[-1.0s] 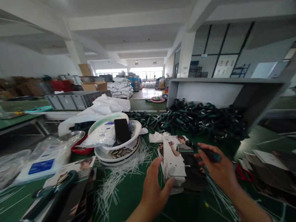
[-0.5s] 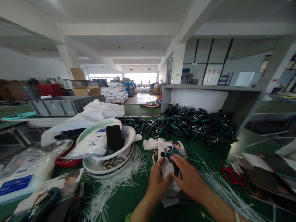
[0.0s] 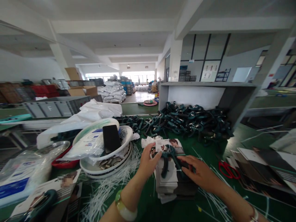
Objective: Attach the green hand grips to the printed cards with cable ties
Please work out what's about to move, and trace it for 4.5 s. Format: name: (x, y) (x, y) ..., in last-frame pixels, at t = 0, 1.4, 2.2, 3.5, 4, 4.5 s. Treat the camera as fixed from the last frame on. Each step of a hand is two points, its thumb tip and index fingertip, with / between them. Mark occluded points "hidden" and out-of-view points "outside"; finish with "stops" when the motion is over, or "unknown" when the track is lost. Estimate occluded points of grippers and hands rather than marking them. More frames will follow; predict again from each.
white cable tie: (160, 151) (175, 152) (176, 150) (178, 151) (171, 157) (176, 159)
left hand: (160, 152)/(157, 144) (172, 153)/(175, 154) (172, 153)/(176, 155) (174, 152)/(176, 154) (171, 161)/(172, 152) (175, 157)/(172, 154)
right hand: (184, 166)/(177, 157) (174, 155)/(175, 160) (175, 155)/(175, 160) (172, 155)/(170, 154) (174, 157)/(173, 160) (178, 163)/(176, 166)

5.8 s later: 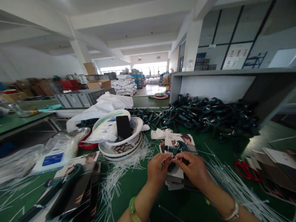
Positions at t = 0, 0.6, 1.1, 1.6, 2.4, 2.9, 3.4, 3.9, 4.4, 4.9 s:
green hand grip: (179, 152) (179, 152) (179, 152) (179, 152) (178, 150) (183, 151) (186, 154) (184, 152) (185, 150) (185, 149)
red scissors: (247, 170) (247, 170) (247, 170) (247, 170) (247, 170) (247, 170) (247, 170) (241, 165) (207, 164) (196, 157)
white cable tie: (173, 158) (172, 157) (172, 157) (172, 158) (173, 157) (178, 162) (186, 160) hidden hidden hidden
left hand: (168, 158)/(171, 156) (167, 158)/(172, 156) (167, 158)/(171, 156) (170, 158)/(172, 158) (171, 161)/(171, 156) (177, 159)/(173, 157) (176, 158)/(172, 157) (177, 158)/(175, 154) (180, 152)/(181, 158) (184, 155)/(185, 157)
right hand: (174, 158)/(175, 160) (174, 157)/(173, 159) (174, 157)/(173, 159) (172, 160)/(171, 159) (178, 153)/(177, 155) (183, 164)/(181, 168) (205, 162)/(202, 163) (241, 167)/(239, 169) (216, 166)/(204, 156) (204, 157)/(194, 150)

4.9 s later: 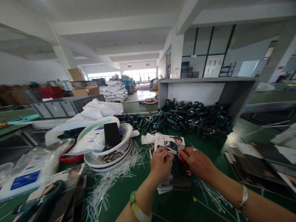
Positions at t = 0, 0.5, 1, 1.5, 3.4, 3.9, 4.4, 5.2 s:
green hand grip: (172, 150) (172, 150) (172, 150) hidden hidden (106, 209) stops
printed card: (172, 158) (172, 158) (172, 158) hidden hidden (113, 208) stops
red scissors: (181, 157) (181, 158) (178, 156) (185, 162) hidden (229, 170) stops
printed card: hidden hidden hidden hidden (172, 157) (172, 157) (165, 155) (171, 174)
white cable tie: hidden hidden hidden hidden hidden hidden (227, 171) (189, 174)
left hand: (171, 156)/(171, 159) (165, 150)/(166, 155) (170, 157)/(171, 159) unknown
right hand: (188, 156)/(180, 151) (189, 158)/(180, 152) (184, 158)/(177, 151) (186, 172)/(183, 165) unknown

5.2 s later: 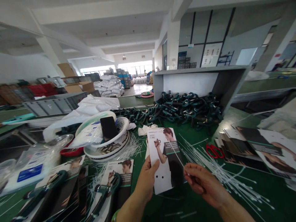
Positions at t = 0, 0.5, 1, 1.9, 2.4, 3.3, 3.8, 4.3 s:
printed card: (166, 159) (164, 158) (162, 155) (174, 167) (181, 174) (151, 172) (160, 175) (176, 176)
white cable tie: (178, 155) (172, 163) (174, 171) (168, 160) (162, 163) (151, 169) hidden hidden
left hand: (160, 159)/(159, 153) (157, 157)/(154, 150) (154, 154)/(152, 148) (171, 166)/(163, 155) (170, 178)/(169, 165) (155, 169)/(157, 166) (159, 174)/(159, 172) (167, 176)/(167, 170)
right hand: (184, 168)/(185, 173) (192, 175)/(185, 173) (202, 186)/(191, 180) (182, 173)/(173, 169) (185, 156)/(177, 161) (167, 171)/(162, 171) (165, 172)/(160, 172) (179, 166)/(170, 167)

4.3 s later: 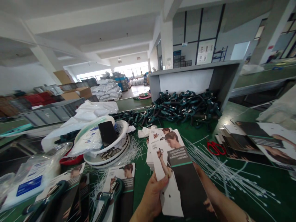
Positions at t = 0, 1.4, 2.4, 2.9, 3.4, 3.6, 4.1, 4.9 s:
printed card: (179, 176) (161, 150) (166, 152) (160, 152) (161, 151) (162, 150) (164, 153) (162, 150)
white cable tie: hidden hidden (194, 157) (170, 159) (170, 157) (171, 155) (174, 156) (159, 161)
left hand: (169, 179)/(169, 172) (153, 155)/(147, 146) (156, 164)/(154, 158) (156, 164)/(153, 161) (157, 161)/(153, 157) (155, 158)/(154, 155) (164, 163)/(161, 162) (157, 161)/(159, 163)
right hand: (180, 168)/(172, 169) (201, 159)/(201, 165) (194, 146)/(196, 146) (174, 155)/(177, 156) (172, 153)/(174, 154) (171, 151)/(175, 152) (179, 162)/(178, 150) (176, 163)/(171, 157)

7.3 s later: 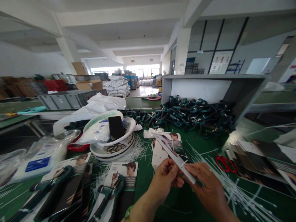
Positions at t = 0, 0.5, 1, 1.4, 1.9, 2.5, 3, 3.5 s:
printed card: (175, 157) (171, 158) (170, 150) (172, 150) (173, 150) (173, 152) stops
green hand grip: hidden hidden hidden hidden hidden (186, 122) (172, 150) (173, 151)
white cable tie: (155, 148) (155, 148) (155, 148) (155, 148) (155, 148) (155, 148) (153, 141) (174, 139)
white cable tie: (183, 165) (174, 159) (173, 160) (172, 160) (170, 161) (170, 161) hidden hidden
left hand: (179, 165)/(178, 166) (166, 165)/(165, 168) (161, 157)/(159, 148) (162, 156)/(161, 146) (162, 155)/(161, 146) (164, 158)/(163, 147) (152, 146)/(153, 140) (175, 139)/(176, 140)
right hand: (187, 175)/(184, 168) (179, 177)/(172, 170) (168, 164)/(169, 155) (170, 152)/(170, 151) (199, 131)/(201, 129) (189, 124)/(190, 122) (186, 172)/(178, 157) (176, 150)/(173, 153)

